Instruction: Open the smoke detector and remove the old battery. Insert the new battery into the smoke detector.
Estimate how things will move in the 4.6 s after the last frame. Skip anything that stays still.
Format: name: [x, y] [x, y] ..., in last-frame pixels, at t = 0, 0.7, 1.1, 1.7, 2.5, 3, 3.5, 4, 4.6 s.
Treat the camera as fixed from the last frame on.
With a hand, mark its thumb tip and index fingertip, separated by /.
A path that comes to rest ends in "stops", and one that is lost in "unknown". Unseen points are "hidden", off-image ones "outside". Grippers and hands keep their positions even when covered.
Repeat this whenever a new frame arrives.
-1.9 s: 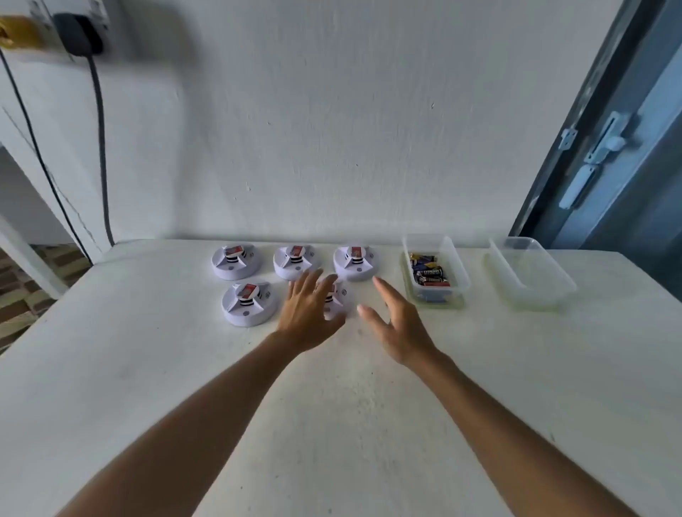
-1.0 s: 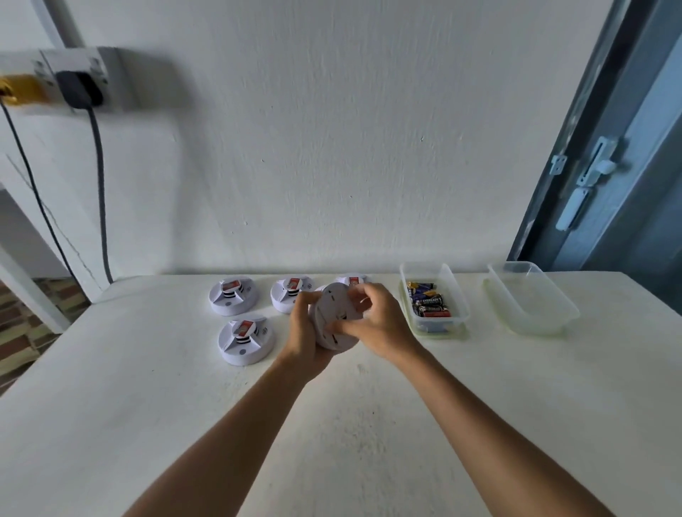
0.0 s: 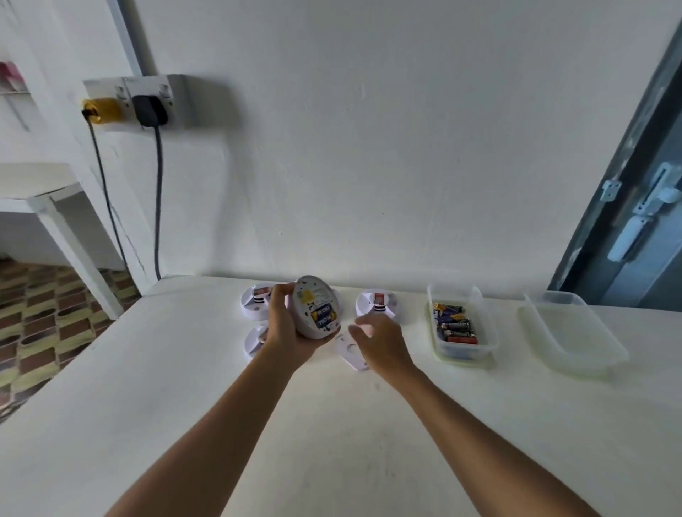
white round smoke detector: [315, 307] [553, 275] [582, 270] [539, 275] [532, 271] [531, 269] [507, 281] [445, 285] [417, 298]
white detector cover plate: [353, 350] [367, 347] stops
blue and yellow battery: [325, 320] [581, 288] [605, 286] [572, 310] [565, 332] stops
blue and yellow battery: [322, 312] [553, 281] hidden hidden [534, 278] [535, 279] [534, 315] stops
left hand: [299, 288]/[318, 287] [550, 258]/[566, 263] [589, 255]/[593, 258] [549, 256]/[541, 260] [535, 253]/[548, 259] [533, 245]/[543, 256] [508, 258]/[510, 264] [438, 266]/[457, 266] [410, 279]/[422, 279]
right hand: [353, 323]/[356, 321] [565, 294]/[560, 286] [587, 284]/[596, 285] [571, 302]/[582, 304] [546, 282]/[539, 272] [558, 285]/[544, 272] [561, 314]/[548, 313] [504, 296]/[488, 295] [459, 322]/[434, 310]

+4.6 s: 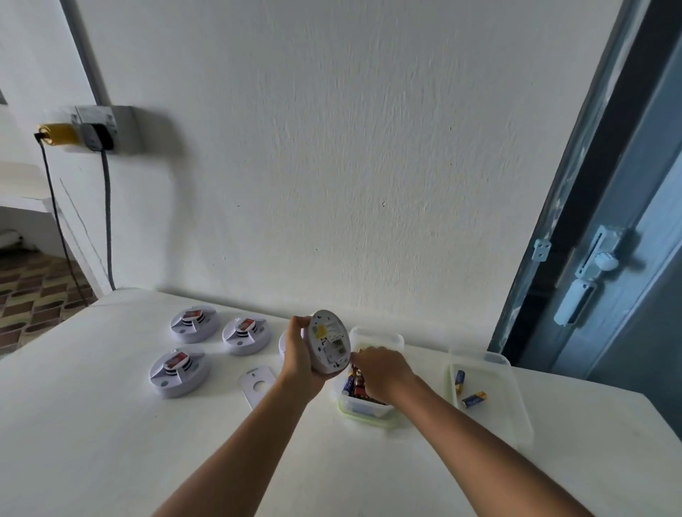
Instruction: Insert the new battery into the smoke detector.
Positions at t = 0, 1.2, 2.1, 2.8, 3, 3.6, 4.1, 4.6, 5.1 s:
white round smoke detector: [327, 341] [327, 321] [326, 328] [338, 318] [336, 311] [336, 286] [342, 285] [341, 279] [339, 276]
black Eveready battery: hidden [366, 349] [334, 332] [344, 324] [344, 318] [339, 297] [341, 296] [344, 290] [342, 287]
black Eveready battery: hidden hidden [336, 339] [338, 334] [338, 332] [336, 310] [344, 310] [338, 306] [336, 304]
left hand: [312, 322]/[332, 322] [309, 304]/[329, 302] [310, 310]/[332, 313] [319, 296]/[354, 302] [315, 283]/[353, 296] [311, 253]/[356, 265] [314, 249]/[366, 261] [314, 243]/[364, 254] [313, 239]/[364, 250]
right hand: [370, 372]/[351, 355] [378, 343]/[362, 344] [338, 338]/[342, 332] [325, 333]/[345, 291] [334, 323]/[343, 275] [337, 293]/[343, 247] [344, 291]/[349, 240] [345, 303]/[352, 235] [344, 303]/[351, 232]

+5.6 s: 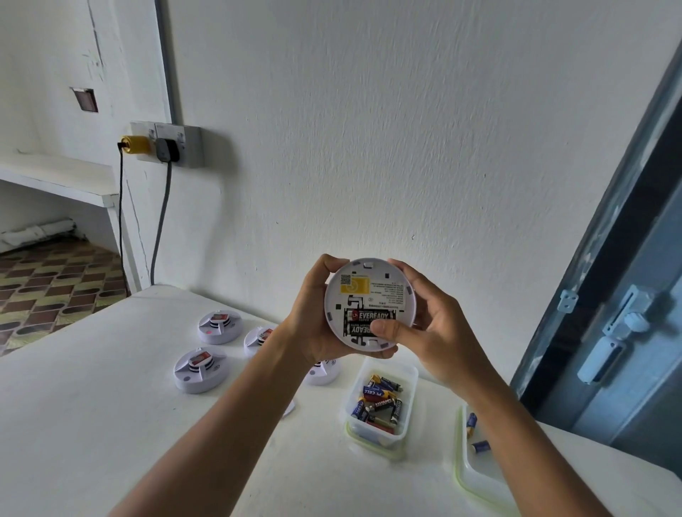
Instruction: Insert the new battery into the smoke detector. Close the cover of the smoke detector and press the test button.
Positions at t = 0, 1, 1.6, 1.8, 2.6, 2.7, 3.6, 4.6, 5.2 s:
white round smoke detector: [370, 305] [425, 341] [447, 353] [418, 359] [197, 396] [196, 395] [197, 401] [205, 399] [204, 402]
white detector cover plate: [289, 407] [289, 407] [289, 407] [289, 407] [262, 389] [261, 389] [209, 398] stops
black Eveready battery: [371, 314] [427, 354] [458, 365] [429, 370] [203, 399] [201, 399] hidden hidden hidden
black Eveready battery: [364, 329] [420, 370] [443, 382] [415, 386] [204, 408] [203, 408] hidden hidden hidden
left hand: [349, 266]/[397, 282] [395, 297]/[453, 314] [421, 312]/[474, 331] [394, 319]/[441, 338] [192, 374]/[222, 378] [188, 375]/[226, 379] [191, 372]/[231, 377] [195, 372]/[224, 379] [196, 372]/[228, 383]
right hand: [373, 324]/[386, 264] [428, 365]/[427, 299] [427, 363]/[447, 309] [406, 368]/[423, 311] [252, 408]/[269, 390] [254, 408]/[270, 388] [203, 417]/[223, 384] [194, 405]/[222, 380] [191, 400]/[226, 389]

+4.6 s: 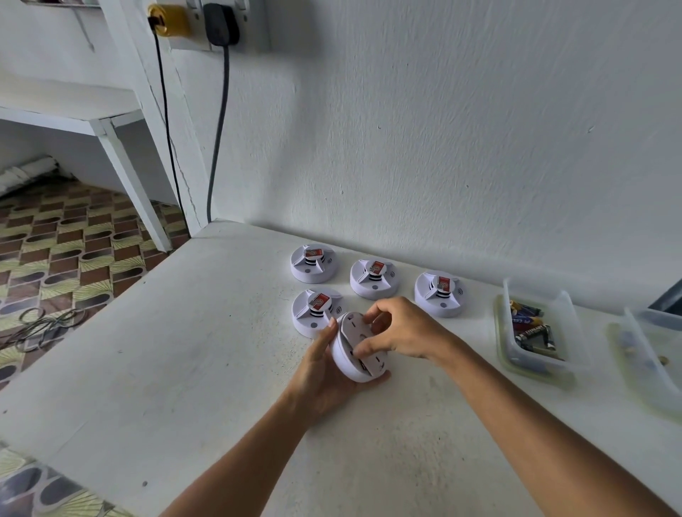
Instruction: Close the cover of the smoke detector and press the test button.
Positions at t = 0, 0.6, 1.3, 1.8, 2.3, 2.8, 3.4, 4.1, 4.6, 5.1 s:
white round smoke detector: [358, 348] [358, 351] [358, 351] [395, 361] [393, 353] [394, 360] stops
left hand: [336, 320]/[373, 324] [342, 319]/[375, 327] [347, 320]/[379, 330] [373, 313]/[362, 297] [368, 356]/[369, 334] [365, 358]/[371, 335] [366, 358]/[374, 335] [368, 357]/[379, 335] [367, 358]/[376, 336] [366, 358]/[373, 336]
right hand: [352, 356]/[363, 324] [346, 350]/[370, 333] [351, 335]/[369, 337] [435, 320]/[395, 326] [402, 382]/[403, 326] [388, 393]/[405, 332] stops

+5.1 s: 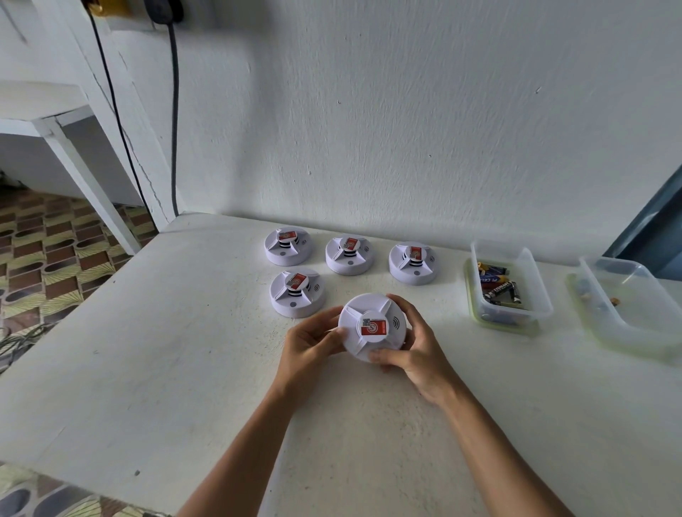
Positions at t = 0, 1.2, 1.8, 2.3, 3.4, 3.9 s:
right hand: [367, 358]/[380, 298] [374, 352]/[378, 300] [387, 361]/[380, 300] [386, 357]/[379, 300] stops

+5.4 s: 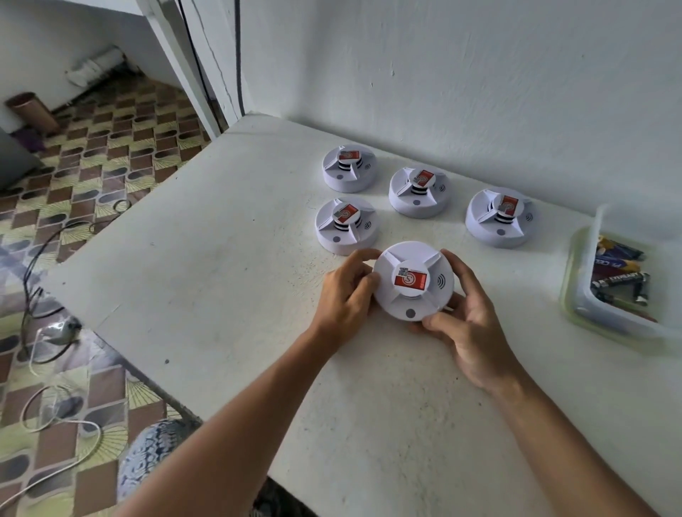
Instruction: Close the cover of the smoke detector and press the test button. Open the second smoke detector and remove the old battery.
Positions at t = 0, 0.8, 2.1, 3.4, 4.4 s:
white round smoke detector: [412, 280] [413, 284] [433, 261] [409, 246] [409, 246]
white round smoke detector: [346, 224] [346, 224] [346, 224] [340, 195] [306, 162]
white detector cover plate: hidden hidden hidden [351, 199] [330, 170]
left hand: [370, 277]/[381, 259] [375, 275]/[384, 261] [351, 245]/[363, 238] [337, 169]/[369, 163] [304, 133]/[336, 164]
right hand: [422, 322]/[431, 255] [413, 323]/[427, 261] [420, 279]/[460, 233] [331, 195]/[375, 157] [311, 178]/[340, 166]

